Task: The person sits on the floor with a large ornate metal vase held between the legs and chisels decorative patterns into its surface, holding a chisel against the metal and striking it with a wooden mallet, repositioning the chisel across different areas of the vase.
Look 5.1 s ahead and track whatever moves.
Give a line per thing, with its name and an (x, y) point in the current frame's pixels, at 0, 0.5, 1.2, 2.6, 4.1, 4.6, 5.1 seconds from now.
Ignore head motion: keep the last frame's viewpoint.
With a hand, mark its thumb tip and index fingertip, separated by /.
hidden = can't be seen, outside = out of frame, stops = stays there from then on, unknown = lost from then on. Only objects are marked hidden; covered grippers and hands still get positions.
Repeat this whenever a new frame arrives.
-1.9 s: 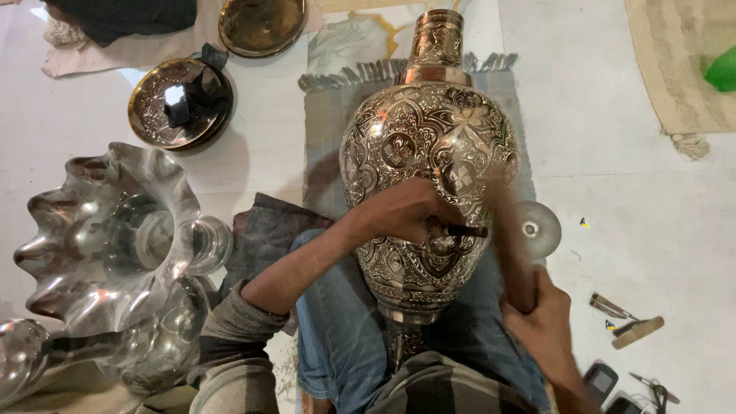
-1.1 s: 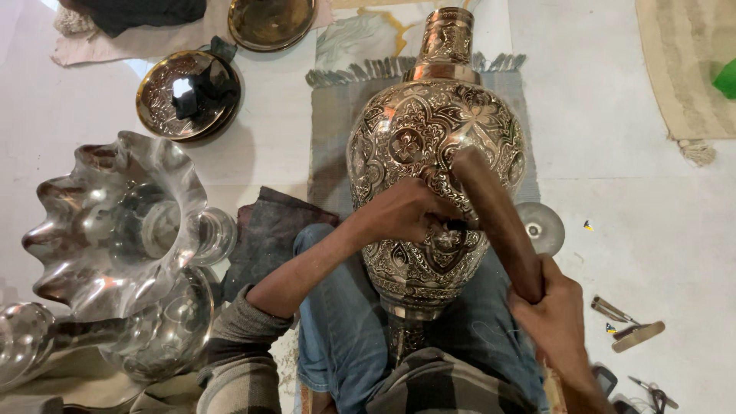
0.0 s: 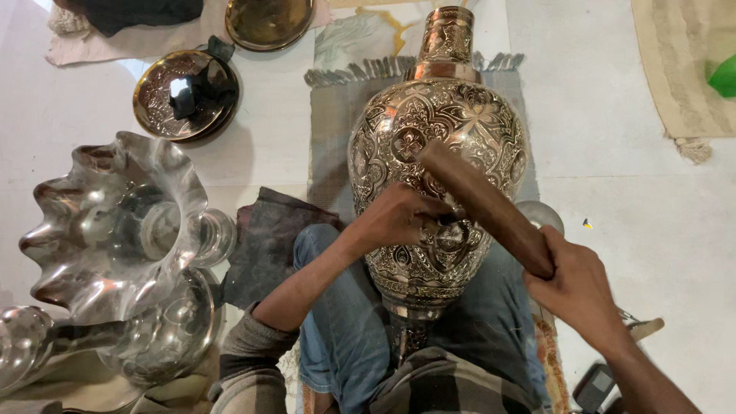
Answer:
wooden mallet stick: (488, 210) (512, 180) (435, 182) (377, 171) (353, 199) (371, 217) (334, 240)
small metal chisel: (445, 219) (443, 213) (423, 209) (402, 212) (387, 226) (389, 236) hidden
left hand: (431, 223)/(455, 211) (420, 223)/(442, 204) (407, 217)/(425, 205) (403, 228)/(407, 205) (395, 229)/(390, 217) (398, 242)/(393, 228) (397, 246)/(397, 235)
right hand: (522, 267)/(534, 248) (525, 259)/(536, 234) (510, 234)/(510, 198) (471, 215)/(463, 176) (455, 234)/(438, 195) (442, 237)/(423, 200) (435, 248)/(417, 210)

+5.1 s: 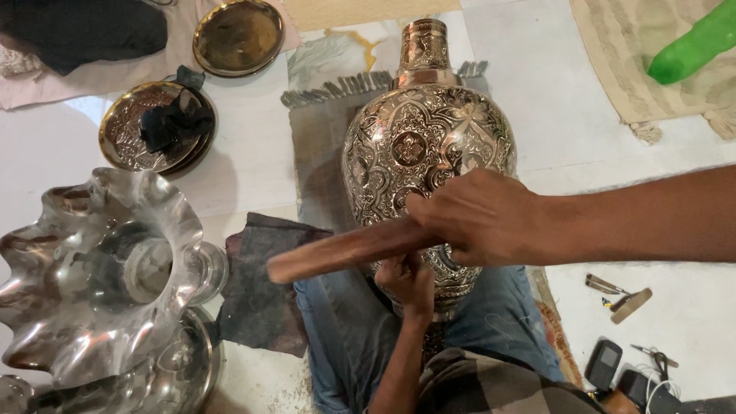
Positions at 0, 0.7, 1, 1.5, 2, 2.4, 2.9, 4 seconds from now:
wooden mallet stick: (361, 246) (372, 260) (383, 270) (359, 283) (394, 264) (421, 185) (495, 182) (462, 195)
small metal chisel: hidden hidden hidden hidden hidden (433, 223) (454, 222) (446, 232)
left hand: (411, 249)/(410, 238) (412, 255)/(416, 257) (421, 257)/(419, 257) (422, 256)/(416, 251) (426, 260)/(418, 252) (432, 235)/(439, 215) (439, 232)/(454, 212) (438, 237)/(449, 219)
right hand: (464, 240)/(441, 206) (452, 233)/(432, 209) (449, 249)/(441, 229) (441, 250)/(437, 231) (451, 249)/(450, 230) (504, 241)/(495, 208) (552, 245)/(550, 214) (550, 243)/(537, 206)

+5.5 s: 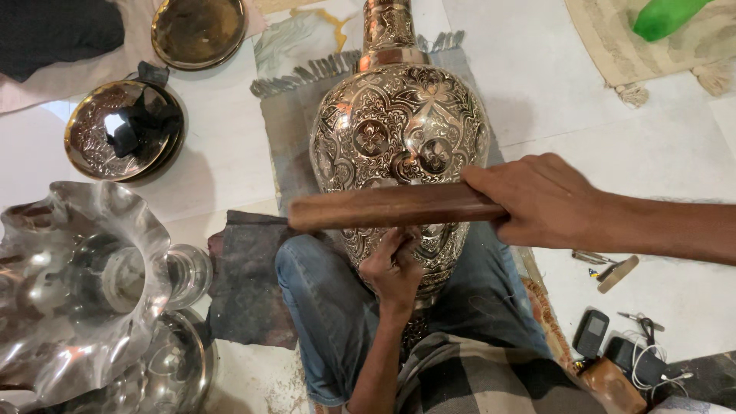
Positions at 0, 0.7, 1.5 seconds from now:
wooden mallet stick: (397, 206) (401, 217) (391, 232)
small metal chisel: (406, 240) (407, 248) (403, 259)
right hand: (503, 228)/(470, 179) (496, 229)/(462, 192) (504, 238)/(475, 202)

